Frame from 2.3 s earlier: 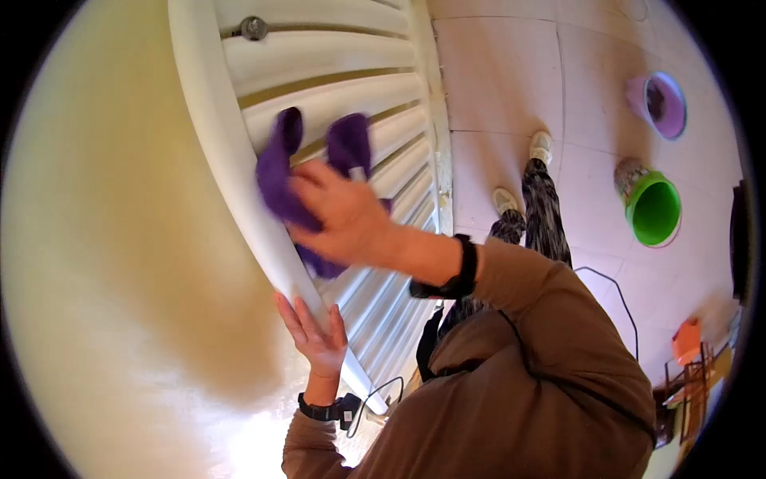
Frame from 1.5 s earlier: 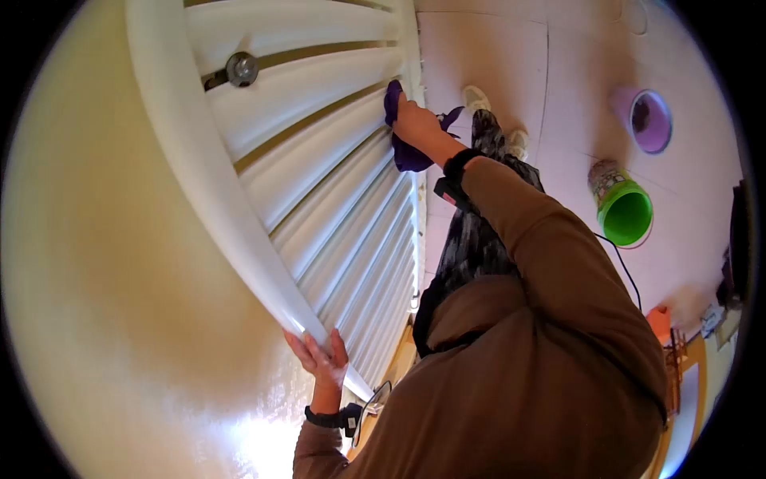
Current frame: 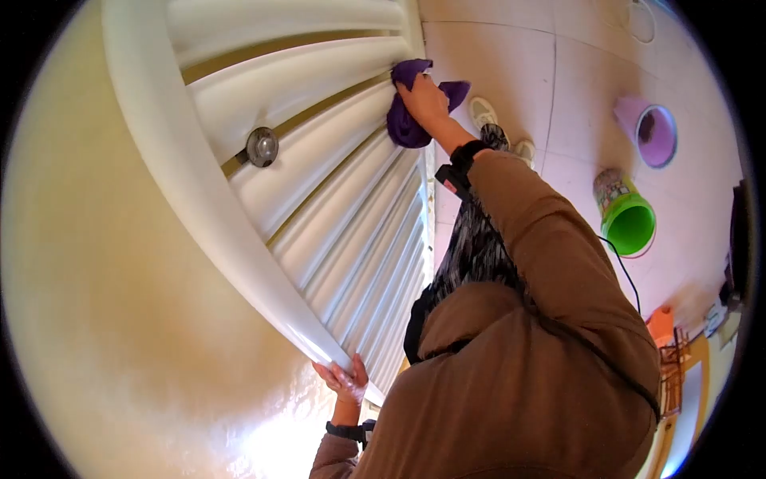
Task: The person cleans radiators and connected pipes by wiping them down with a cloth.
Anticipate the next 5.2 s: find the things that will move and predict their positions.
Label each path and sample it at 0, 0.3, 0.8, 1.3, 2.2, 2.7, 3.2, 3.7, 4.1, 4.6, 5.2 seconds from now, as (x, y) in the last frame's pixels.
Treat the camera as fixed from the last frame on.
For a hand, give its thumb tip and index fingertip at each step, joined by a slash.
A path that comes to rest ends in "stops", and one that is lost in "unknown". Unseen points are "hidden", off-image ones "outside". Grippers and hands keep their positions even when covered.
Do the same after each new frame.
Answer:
purple cleaning cloth: (413, 105) (428, 84) (535, 88) (202, 121) (442, 89) (434, 71) (287, 3) (404, 24) (437, 34) outside outside
left hand: (354, 359)/(333, 363) (354, 359)/(333, 365) (361, 374)/(332, 370) (295, 288)/(220, 273) (301, 291)/(214, 268) (303, 286)/(227, 278) (302, 283)/(224, 270) (302, 290)/(226, 276) (303, 283)/(227, 273) (305, 285)/(231, 272) (303, 283)/(226, 276)
right hand: (399, 84)/(415, 81) (414, 81)/(416, 78) (531, 69)/(537, 62) (188, 224)/(189, 148) (435, 59)/(440, 55) (418, 47)/(424, 48) (263, 42)/(236, 17) (395, 21)/(395, 16) (410, 10)/(414, 12) outside outside

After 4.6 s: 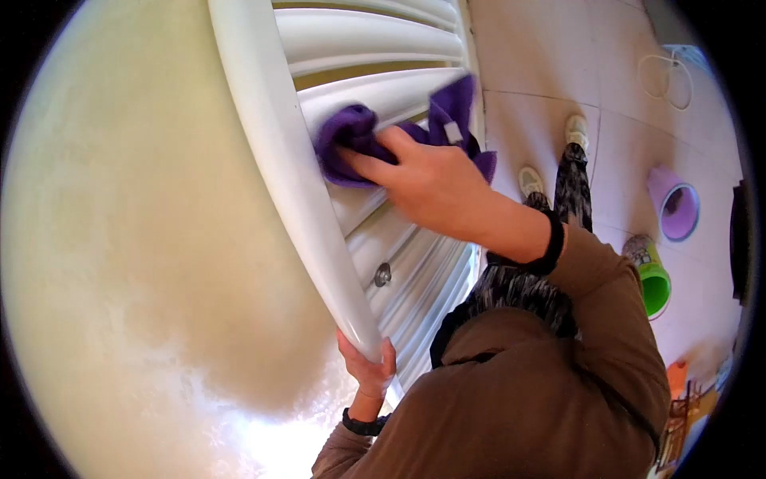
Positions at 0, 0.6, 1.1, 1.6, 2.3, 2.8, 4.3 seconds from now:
purple cleaning cloth: (393, 140) (408, 88) (477, 89) (535, 159) (537, 142) (484, 122) (572, 169)
right hand: (398, 174)/(351, 150) (388, 122)/(381, 98) (465, 81)/(463, 73) (517, 129)/(523, 133) (506, 130)/(508, 129) (482, 99)/(483, 91) (589, 156)/(580, 154)

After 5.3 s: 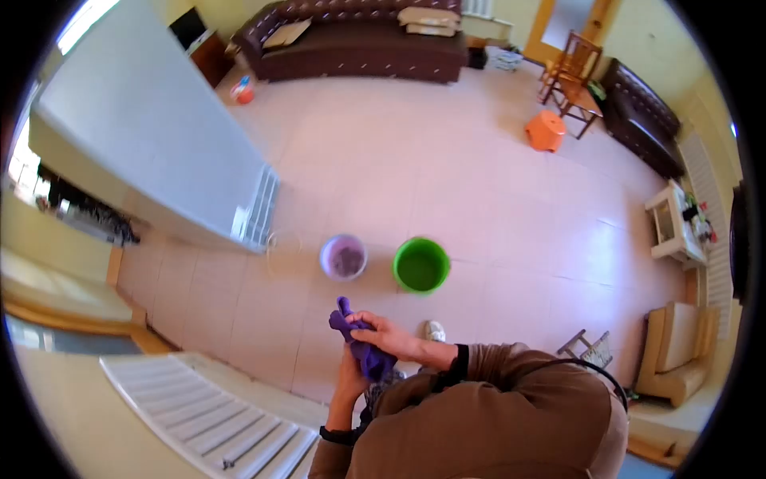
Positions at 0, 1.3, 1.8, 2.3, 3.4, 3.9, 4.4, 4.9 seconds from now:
purple cleaning cloth: (364, 342) (550, 239) (593, 189) (576, 99) (545, 27) (530, 18) outside outside
left hand: (383, 363)/(360, 336) (532, 228)/(530, 218) (577, 213)/(574, 200) (562, 99)/(559, 105) (539, 24)/(544, 27) (522, 13)/(527, 17) outside/(510, 0) outside
right hand: (355, 335)/(345, 323) (585, 230)/(575, 227) (626, 169)/(606, 156) (601, 97)/(588, 89) (565, 52)/(559, 54) (539, 19)/(530, 18) outside outside

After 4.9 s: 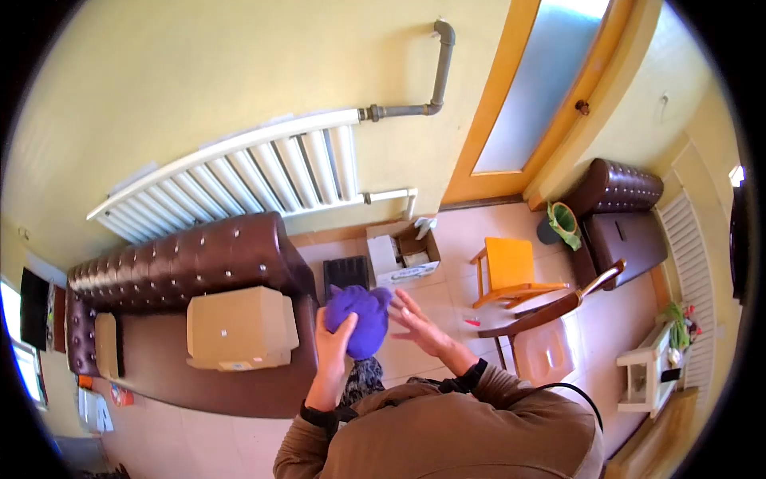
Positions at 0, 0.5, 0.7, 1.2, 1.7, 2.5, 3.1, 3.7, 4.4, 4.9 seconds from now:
purple cleaning cloth: (358, 319) (403, 188) (410, 144) (386, 108) (399, 105) (294, 140) (346, 119) (298, 151) (297, 202) (346, 201)
left hand: (353, 315)/(342, 306) (309, 256)/(300, 241) (295, 283)/(284, 273) (299, 309)/(288, 305) (287, 290)/(279, 287) (288, 286)/(277, 281) (292, 312)/(280, 304) (317, 196)/(296, 184) (311, 208)/(305, 200) (323, 185)/(330, 171)
right hand: (405, 309)/(396, 296) (402, 186)/(408, 178) (405, 149)/(416, 137) (389, 118)/(384, 99) (400, 117)/(404, 100) (296, 134)/(284, 116) (352, 117)/(339, 104) (317, 147)/(315, 140) (353, 213)/(360, 222) (357, 188)/(344, 191)

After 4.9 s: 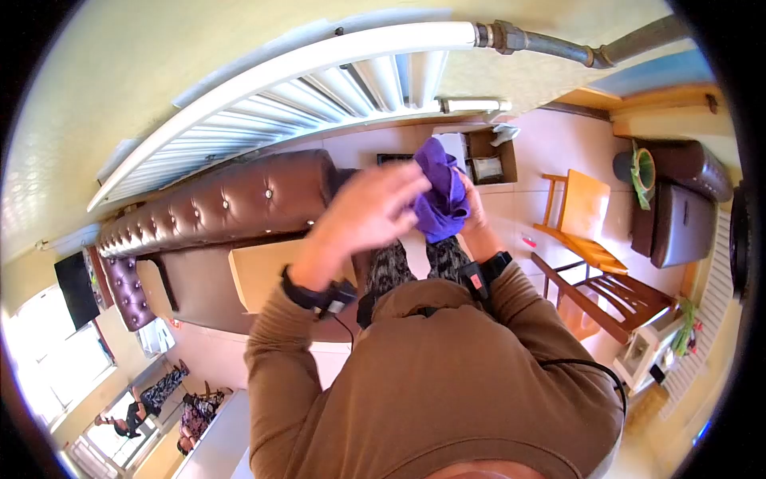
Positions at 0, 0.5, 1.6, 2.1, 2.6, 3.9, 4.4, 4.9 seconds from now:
purple cleaning cloth: (438, 189) (445, 102) (452, 80) (434, 85) (407, 109) (430, 142) (433, 114) (359, 143)
left hand: (415, 217)/(428, 183) (310, 61)/(298, 40) (317, 63)/(299, 53) stops
right hand: (458, 170)/(435, 165) (440, 106)/(469, 83) (466, 67)/(487, 69) (401, 80)/(443, 88) (417, 94)/(414, 93) (428, 134)/(431, 140) (428, 112)/(443, 103) (356, 130)/(364, 132)

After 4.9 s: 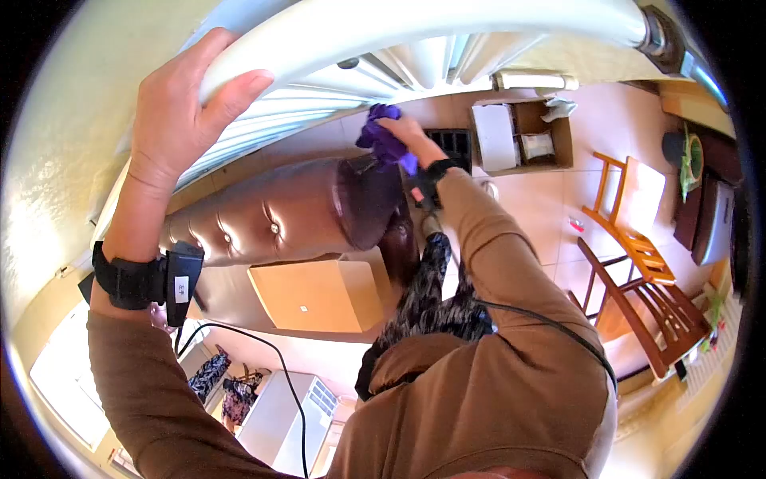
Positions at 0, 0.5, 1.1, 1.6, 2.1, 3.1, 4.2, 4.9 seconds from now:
purple cleaning cloth: (384, 137) (385, 120) (498, 114) (439, 103) (433, 118) (449, 120) (431, 114) (440, 116)
left hand: (267, 76)/(239, 51) (267, 76)/(239, 50) (262, 74)/(238, 50) (260, 72)/(236, 44) (258, 70)/(237, 44) (251, 77)/(232, 36) (234, 77)/(223, 44) (234, 76)/(221, 39)
right hand: (379, 121)/(390, 120) (398, 100)/(390, 101) (493, 111)/(502, 104) (437, 116)/(445, 93) (426, 114)/(429, 96) (434, 115)/(427, 93) (433, 126)/(434, 96) (435, 118)/(424, 95)

